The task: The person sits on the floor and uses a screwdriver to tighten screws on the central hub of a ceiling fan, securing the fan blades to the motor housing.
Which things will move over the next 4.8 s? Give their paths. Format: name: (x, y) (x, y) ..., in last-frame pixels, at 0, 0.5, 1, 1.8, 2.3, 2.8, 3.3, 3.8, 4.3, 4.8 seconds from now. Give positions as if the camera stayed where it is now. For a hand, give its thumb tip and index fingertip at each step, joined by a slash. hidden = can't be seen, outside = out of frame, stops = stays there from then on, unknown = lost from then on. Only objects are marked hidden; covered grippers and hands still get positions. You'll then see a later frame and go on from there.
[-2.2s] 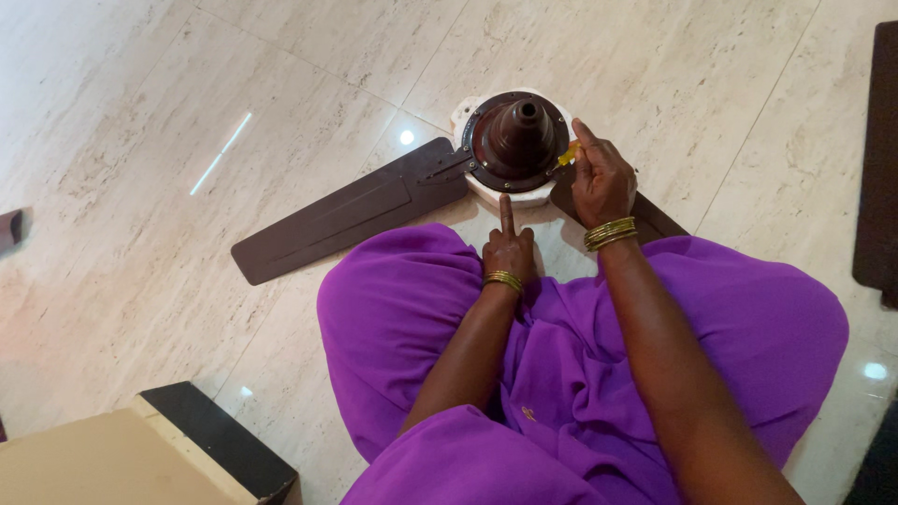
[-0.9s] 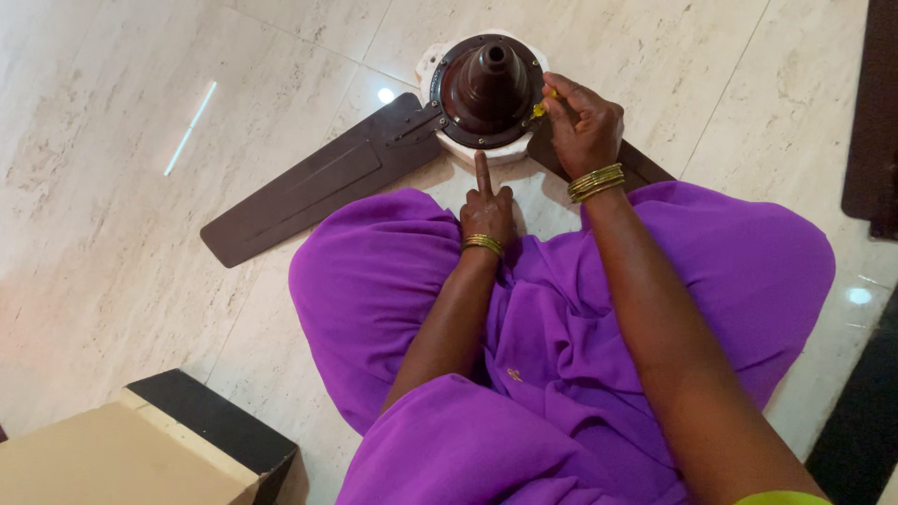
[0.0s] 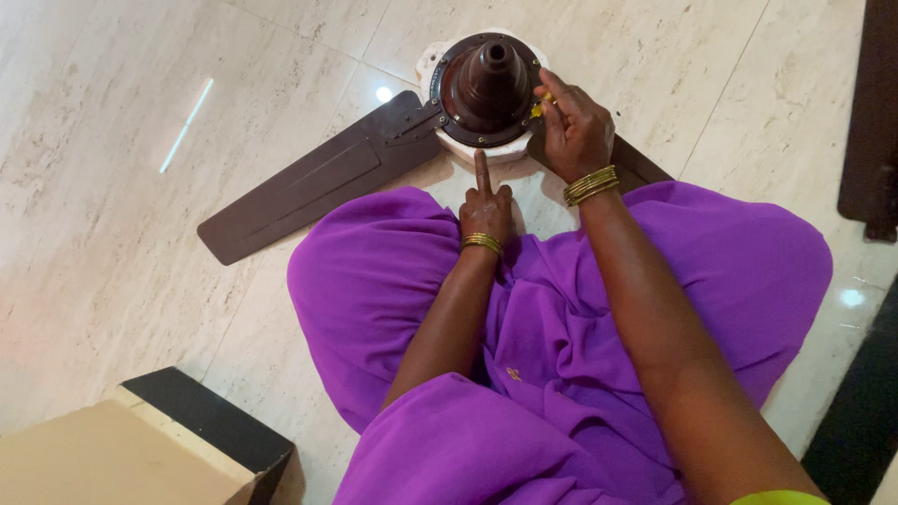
yellow-handled screwdriver: (540, 107) (546, 105) (540, 107) (539, 107) (540, 107) (546, 106) (530, 106) (531, 105) (538, 105) (493, 153)
left hand: (503, 206)/(504, 198) (502, 208)/(504, 199) (503, 207)/(504, 199) (504, 208)/(506, 200) (501, 206)/(505, 201) (502, 206)/(504, 202) (500, 204)/(503, 201) (501, 205)/(502, 202) (503, 211)/(505, 204) (509, 179)/(483, 138)
right hand: (547, 100)/(544, 67) (553, 95)/(557, 75) (545, 103)/(539, 67) (535, 102)/(543, 90) (537, 99)/(545, 88) (541, 93)/(557, 90) (533, 106)/(528, 79) (530, 101)/(531, 87) (536, 103)/(541, 87) (485, 160)/(493, 142)

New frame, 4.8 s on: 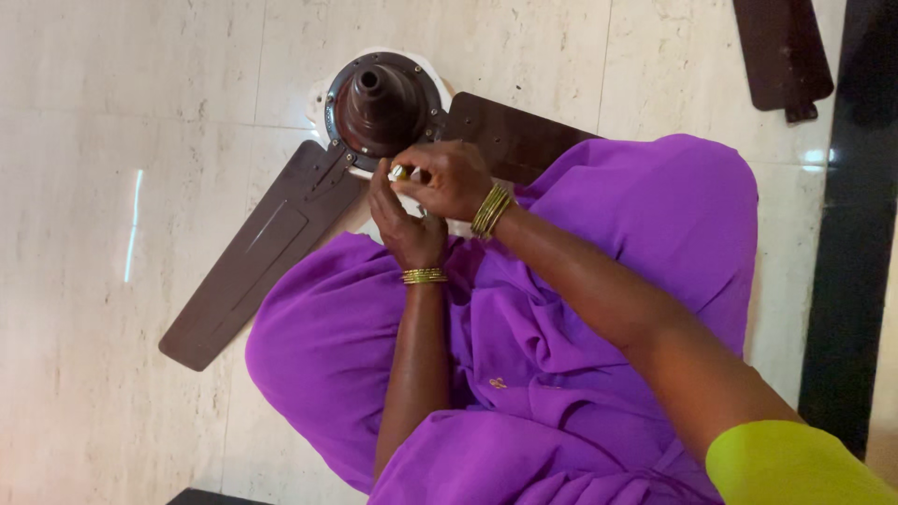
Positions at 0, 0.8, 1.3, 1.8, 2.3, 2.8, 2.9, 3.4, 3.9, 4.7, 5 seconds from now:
yellow-handled screwdriver: (401, 174) (350, 132) (347, 127) (352, 124) (356, 123) (356, 128) (358, 128) (337, 128) (327, 126) stops
dark brown fan blade: (779, 45) (779, 45) (779, 45) (680, 29) (680, 66) (677, 45) (675, 51) outside outside (342, 6) (344, 9)
left hand: (428, 192)/(385, 163) (373, 129)/(365, 117) (370, 123)/(362, 113) (369, 122)/(363, 117) (372, 122)/(364, 114) (372, 130)/(362, 122) (373, 130)/(361, 119) (352, 123)/(345, 118) (342, 115)/(339, 113) (337, 109)/(333, 105) (336, 110)/(332, 106)
right hand: (395, 184)/(396, 164) (726, 78)/(780, 51) (743, 138)/(786, 134) (746, 131)/(786, 129) (744, 135)/(778, 133) (753, 132)/(785, 129) (751, 128)/(781, 126) (732, 32)/(745, 37) outside (415, 4)/outside (417, 6)/outside

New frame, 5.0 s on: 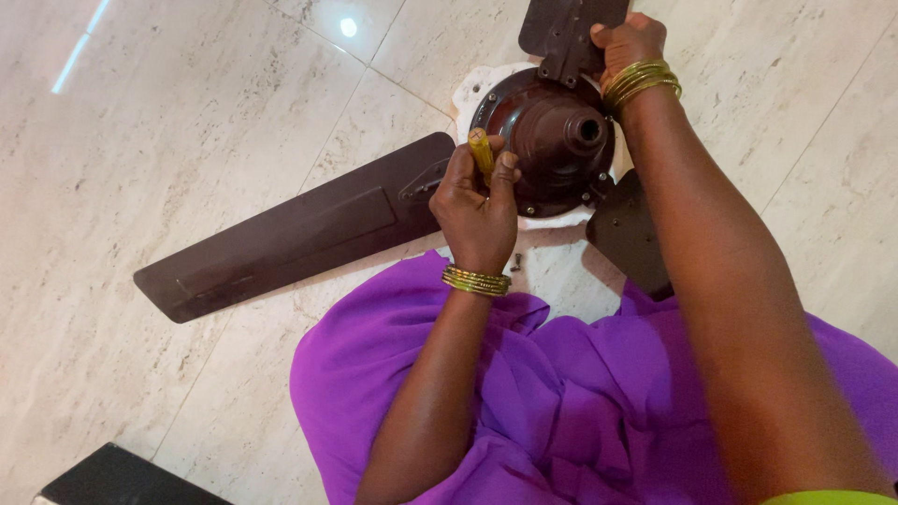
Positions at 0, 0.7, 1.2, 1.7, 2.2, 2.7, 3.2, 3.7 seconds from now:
yellow-handled screwdriver: (483, 154) (482, 155) (484, 155) (482, 153) (480, 154) (492, 156) (487, 167) (504, 157)
dark brown fan blade: (568, 24) (563, 29) (565, 32) (577, 40) (595, 51) (621, 67) stops
small dark screw: (516, 260) (516, 260) (516, 260) (516, 260) (519, 260) (521, 260) (523, 260) (551, 241)
right hand: (597, 24)/(602, 13) (593, 26)/(595, 17) (593, 30)/(595, 20) (691, 121)/(702, 132) (529, 274)/(521, 261) (531, 272)/(527, 266) (541, 276)/(532, 267) (552, 249)/(550, 236)

